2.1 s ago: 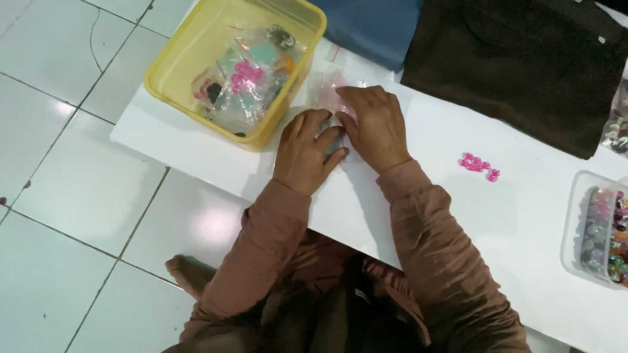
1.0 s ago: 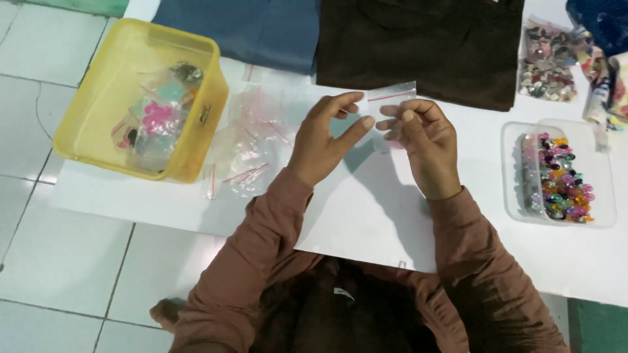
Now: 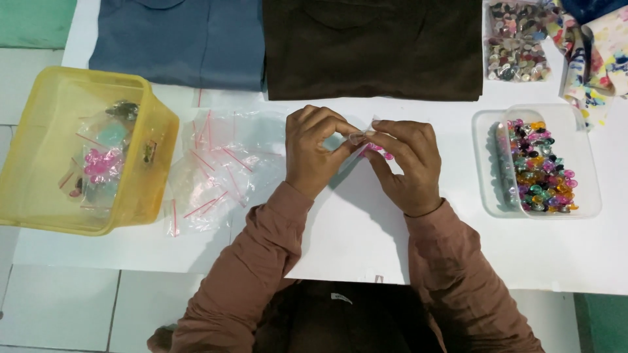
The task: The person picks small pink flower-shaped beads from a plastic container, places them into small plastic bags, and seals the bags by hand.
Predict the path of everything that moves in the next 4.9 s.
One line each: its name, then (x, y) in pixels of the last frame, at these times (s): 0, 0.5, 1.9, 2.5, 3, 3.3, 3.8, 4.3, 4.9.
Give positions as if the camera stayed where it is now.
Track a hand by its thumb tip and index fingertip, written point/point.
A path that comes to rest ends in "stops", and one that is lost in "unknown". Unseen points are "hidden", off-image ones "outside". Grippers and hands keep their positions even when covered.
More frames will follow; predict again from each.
small clear zip bag: (359, 140) (354, 143) (339, 117) (334, 114) (343, 127) (347, 131) (350, 128) (350, 127) (344, 128)
left hand: (365, 135)/(359, 137) (362, 153)/(350, 141) (359, 125)/(349, 103) (354, 117)/(350, 101) (366, 134)/(361, 111) (369, 144)/(366, 118) (373, 146)/(369, 120) (372, 142)/(368, 117) (367, 140)/(367, 118)
right hand: (364, 143)/(367, 132) (350, 161)/(360, 147) (373, 142)/(367, 124) (360, 154)/(354, 152) (379, 143)/(373, 139) (395, 129)/(391, 119) (357, 118)/(350, 113) (360, 118)/(345, 115) (382, 170)/(364, 160)

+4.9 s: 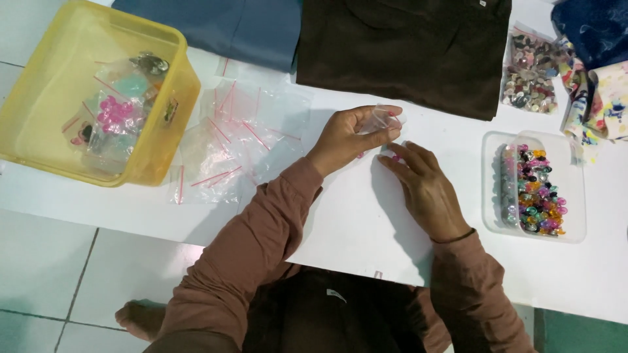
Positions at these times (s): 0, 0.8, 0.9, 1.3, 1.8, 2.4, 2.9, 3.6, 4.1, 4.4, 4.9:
small clear zip bag: (378, 122) (384, 132) (385, 133) (386, 132) (376, 130) (387, 134) (387, 139) (390, 140) (392, 133) (388, 123) (374, 124)
bunch of pink flower beads: (396, 158) (417, 154) (425, 142) (401, 130) (365, 151) (379, 146) (380, 150) (385, 151) (386, 147) (380, 141) (382, 138)
left hand: (400, 136)/(399, 116) (403, 151)/(404, 122) (403, 151)/(405, 124) (403, 153)/(404, 124) (378, 103)/(406, 101) (391, 117)/(392, 120) (397, 124)/(394, 121) (398, 130)/(396, 127) (390, 117)/(392, 118) (384, 108)/(380, 88) (383, 105)/(381, 101)
right hand: (399, 170)/(384, 158) (417, 156)/(411, 153) (425, 145)/(424, 141) (405, 125)/(398, 124) (409, 127)/(407, 117) (406, 128)/(403, 125) (404, 129)/(403, 129) (401, 129)/(401, 129) (399, 130)/(402, 122) (385, 142)/(393, 131) (383, 142)/(388, 132)

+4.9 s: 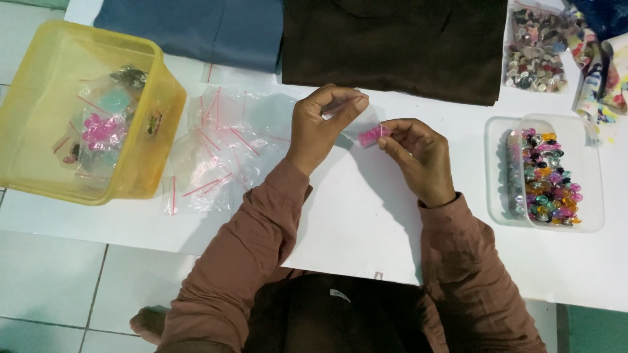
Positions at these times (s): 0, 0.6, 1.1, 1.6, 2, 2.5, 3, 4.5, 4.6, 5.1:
small clear zip bag: (363, 122) (363, 126) (388, 103) (377, 93) (380, 93) (392, 100) (397, 107) (384, 134) stops
bunch of pink flower beads: (373, 135) (369, 141) (380, 130) (383, 122) (382, 121) (382, 122) (383, 134) (378, 150) stops
left hand: (369, 102)/(367, 98) (368, 101)/(367, 99) (394, 143)/(384, 109) (390, 129)/(386, 105) (385, 131)/(381, 101) (386, 130)/(386, 107) (386, 127)/(390, 118) (387, 122)/(386, 115) (393, 126)/(391, 118) (388, 124)/(387, 120)
right hand: (376, 140)/(381, 128) (381, 136)/(383, 132) (396, 126)/(396, 123) (388, 132)/(394, 117) (393, 125)/(393, 119) (385, 129)/(388, 124) (381, 129)/(383, 126) (394, 124)/(393, 121) stops

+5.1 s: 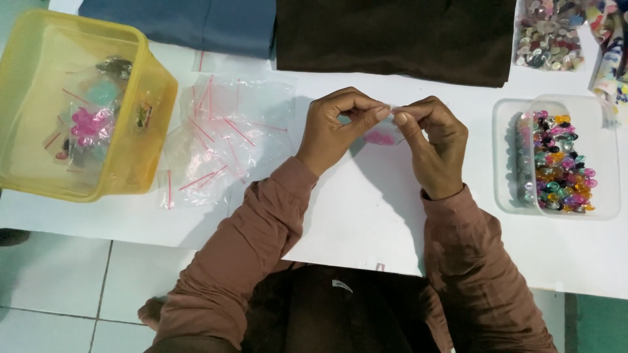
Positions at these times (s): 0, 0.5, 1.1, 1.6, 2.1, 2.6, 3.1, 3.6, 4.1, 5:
small clear zip bag: (384, 125) (380, 108) (387, 121) (379, 123) (379, 125) (381, 127) (376, 138) (401, 113) (372, 94) (381, 123)
bunch of pink flower beads: (379, 137) (369, 129) (392, 104) (382, 100) (386, 108) (386, 110) (386, 116) (412, 104) (373, 110) (377, 137)
left hand: (387, 110)/(386, 106) (365, 90)/(369, 88) (346, 80)/(371, 76) (377, 108)/(375, 78) (380, 108)/(380, 84) (385, 117)/(382, 85) (380, 113)/(383, 88) (366, 95)/(369, 90) (375, 107)/(372, 79) (386, 105)/(388, 100)
right hand: (398, 111)/(395, 110) (373, 126)/(379, 120) (399, 113)/(401, 112) (414, 106)/(414, 86) (401, 108)/(397, 101) (405, 107)/(398, 104) (400, 107)/(395, 104) (427, 96)/(425, 95) (375, 124)/(390, 99) (395, 109)/(399, 108)

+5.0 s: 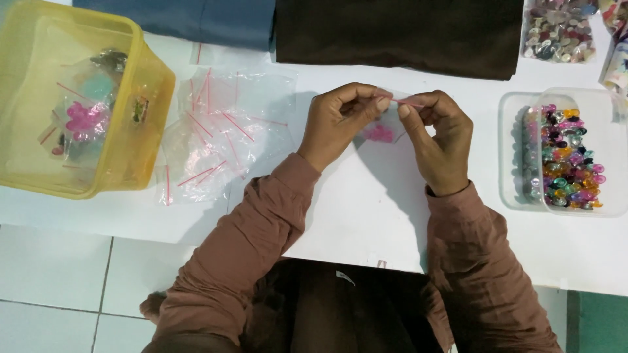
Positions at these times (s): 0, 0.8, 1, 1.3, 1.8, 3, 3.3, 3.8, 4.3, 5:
small clear zip bag: (385, 119) (383, 117) (384, 105) (371, 102) (359, 113) outside (17, 141) (86, 162) hidden hidden
bunch of pink flower beads: (380, 133) (377, 129) (372, 122) (371, 123) (355, 132) outside (2, 145) (81, 162) hidden hidden
left hand: (389, 100)/(392, 95) (387, 103)/(389, 98) (375, 89)/(376, 85) (372, 94)/(369, 70) (367, 100)/(365, 83) outside (58, 158)/(77, 150) (198, 177)/(188, 140) (526, 240)/(561, 209) (522, 229)/(554, 208)
right hand: (399, 104)/(403, 103) (400, 102)/(396, 99) (370, 127)/(388, 106) (372, 127)/(376, 120) (363, 134)/(371, 127) (101, 102)/(38, 93) (146, 116)/(78, 99) (336, 174)/(323, 146) (612, 197)/(615, 166) (571, 164)/(561, 157)

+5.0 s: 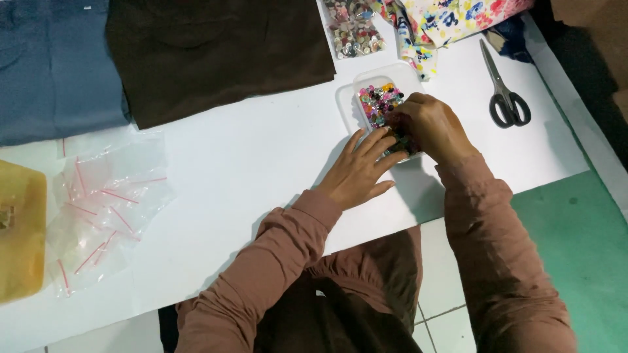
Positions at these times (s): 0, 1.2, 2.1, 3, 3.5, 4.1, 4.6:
left hand: (394, 181)/(403, 155) (390, 180)/(400, 158) (393, 180)/(403, 155) (386, 100)/(404, 103) (400, 122)/(415, 97) (392, 122)/(414, 96) (386, 106)/(394, 82)
right hand: (401, 118)/(393, 115) (413, 111)/(398, 106) (410, 137)/(403, 128) (408, 123)/(401, 109) (429, 122)/(422, 111) (408, 132)/(404, 127) (416, 95)/(402, 81)

